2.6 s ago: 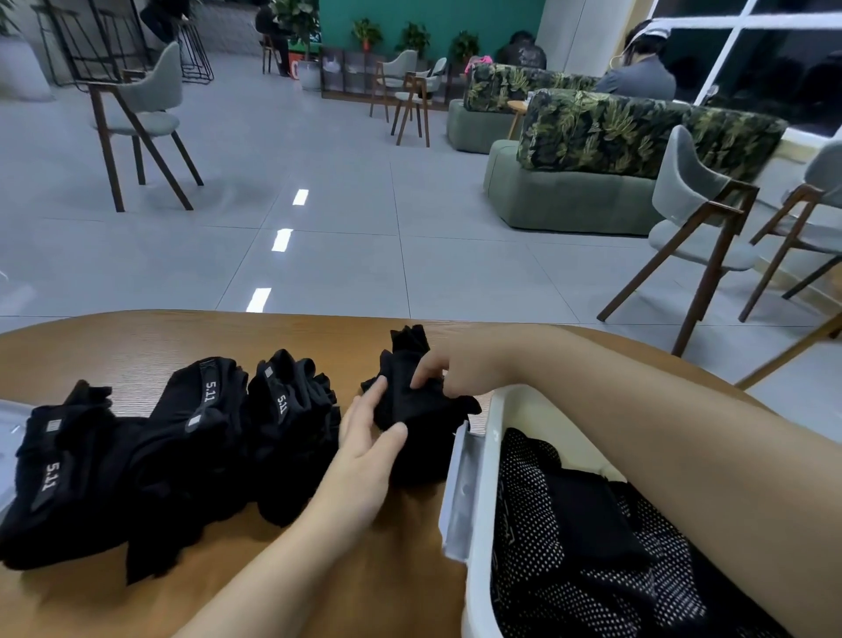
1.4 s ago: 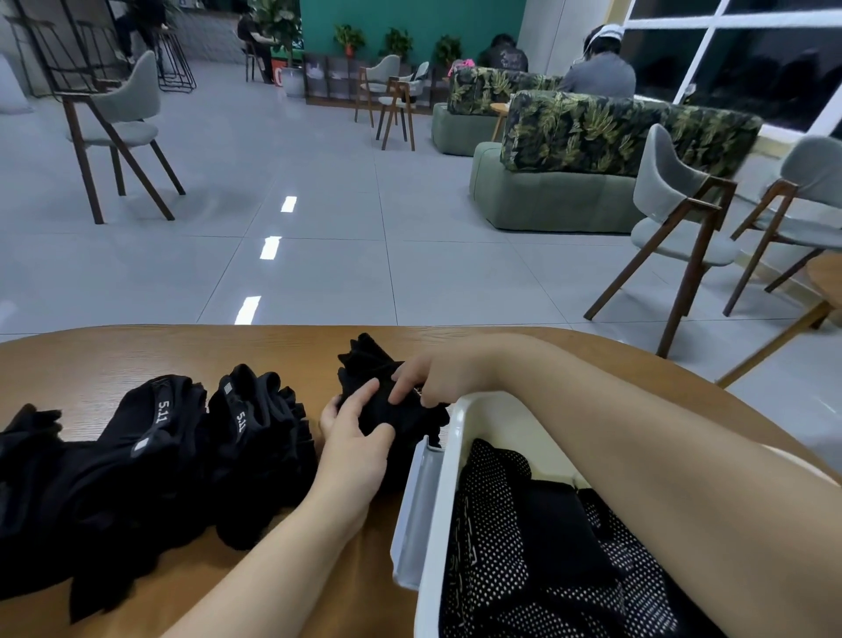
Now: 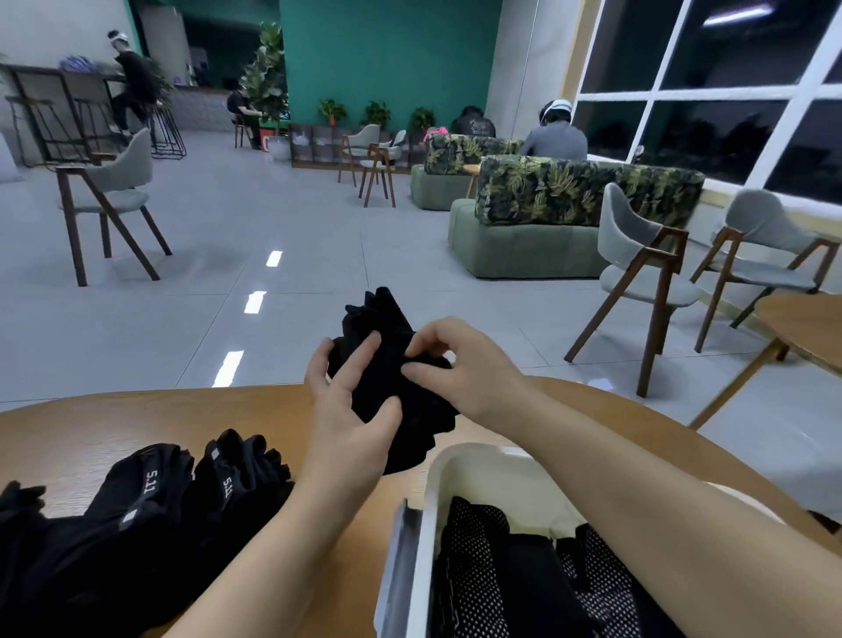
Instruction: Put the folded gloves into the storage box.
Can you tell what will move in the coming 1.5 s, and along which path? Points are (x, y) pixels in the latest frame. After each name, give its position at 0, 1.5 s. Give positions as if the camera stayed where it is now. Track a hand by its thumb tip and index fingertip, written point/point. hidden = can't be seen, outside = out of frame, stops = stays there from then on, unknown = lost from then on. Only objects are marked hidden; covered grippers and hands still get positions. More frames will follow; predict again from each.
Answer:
stack of black folded gloves: (388, 384) (621, 576)
left hand: (392, 391)/(381, 333) outside/(470, 375)
right hand: (402, 365)/(406, 353) (596, 556)/(688, 397)

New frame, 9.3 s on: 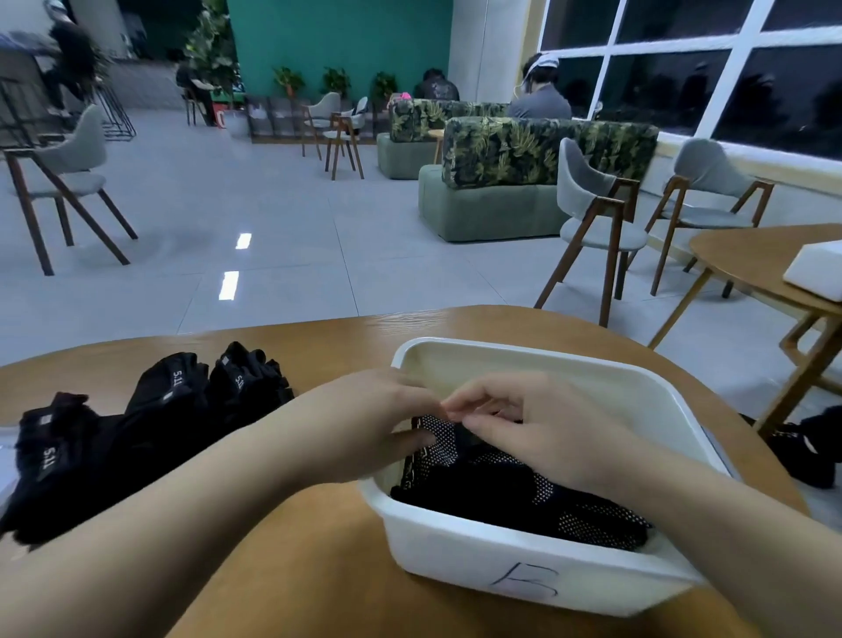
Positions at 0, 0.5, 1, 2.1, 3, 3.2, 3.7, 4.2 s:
stack of black 5.11 gloves: (59, 467) (59, 467) (86, 468) (90, 462) (333, 285) (470, 308) (584, 367) (595, 380)
stack of black 5.11 gloves: (164, 414) (164, 414) (172, 427) (207, 424) (185, 420) (185, 420) (185, 420) hidden
left hand: (441, 429)/(462, 409) (236, 439)/(252, 400) (24, 471)/(39, 435) (61, 459)/(78, 416) (318, 315)/(315, 229) (462, 331)/(420, 208) (590, 353)/(556, 244) (571, 372)/(585, 296)
right hand: (456, 419)/(437, 418) (281, 400)/(272, 363) (154, 417)/(125, 385) (194, 447)/(165, 410) (362, 298)/(367, 230) (482, 303)/(483, 230) (574, 363)/(575, 278) (592, 406)/(584, 314)

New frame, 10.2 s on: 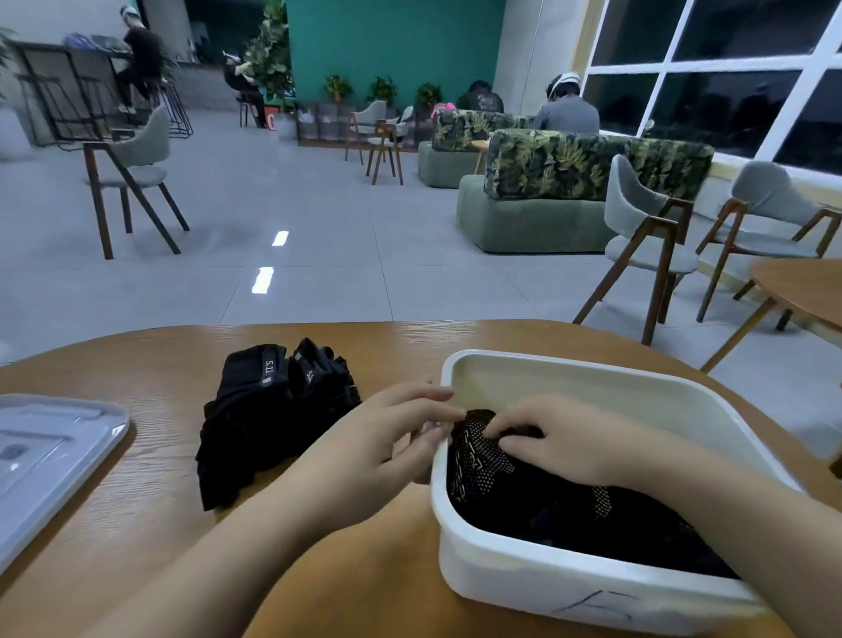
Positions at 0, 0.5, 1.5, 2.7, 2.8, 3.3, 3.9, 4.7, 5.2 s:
stack of black 5.11 gloves: (246, 414) (253, 413) (265, 425) (356, 316) (413, 312) (578, 391) (526, 405) (502, 422) (499, 434)
left hand: (442, 426)/(474, 413) (257, 396)/(248, 360) (261, 401)/(208, 377) (360, 296)/(305, 208) (413, 296)/(370, 210) (565, 368)/(547, 288) (517, 375)/(516, 300) (544, 422)/(508, 380) (516, 426)/(504, 386)
right hand: (493, 438)/(469, 441) (343, 359)/(328, 367) (326, 382)/(312, 378) (381, 290)/(370, 260) (445, 282)/(426, 256) (601, 354)/(573, 336) (522, 376)/(508, 363) (509, 433)/(497, 372) (508, 429)/(493, 376)

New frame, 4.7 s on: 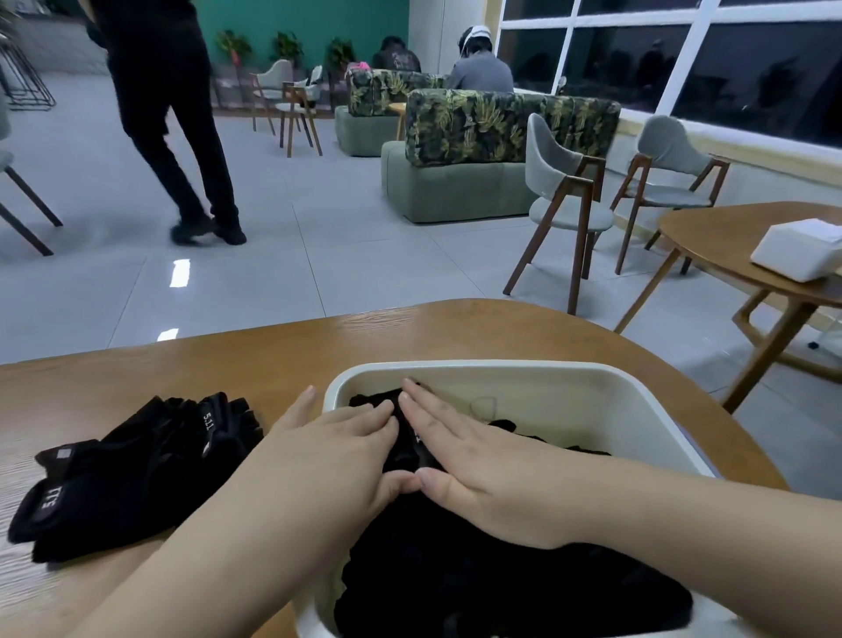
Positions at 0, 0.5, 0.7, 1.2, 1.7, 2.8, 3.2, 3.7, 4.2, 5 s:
stack of black 5.11 gloves: (217, 445) (217, 445) (217, 445) (217, 445) (207, 463) (197, 458) (195, 464) (197, 461) (176, 457) (219, 295)
left hand: (434, 483)/(415, 393) (424, 454)/(412, 399) (417, 426)/(415, 394) (349, 436)/(377, 373) (145, 465)/(149, 411) (106, 448)/(21, 396) (98, 452)/(92, 409) (150, 451)/(125, 421) (152, 448)/(111, 412) (71, 237)/(98, 167)
right hand: (414, 468)/(399, 388) (414, 462)/(397, 391) (430, 424)/(407, 379) (377, 396)/(353, 339) (181, 411)/(197, 340) (192, 461)/(217, 401) (184, 458)/(184, 373) (164, 433)/(175, 381) (176, 438)/(153, 383) (221, 264)/(208, 174)

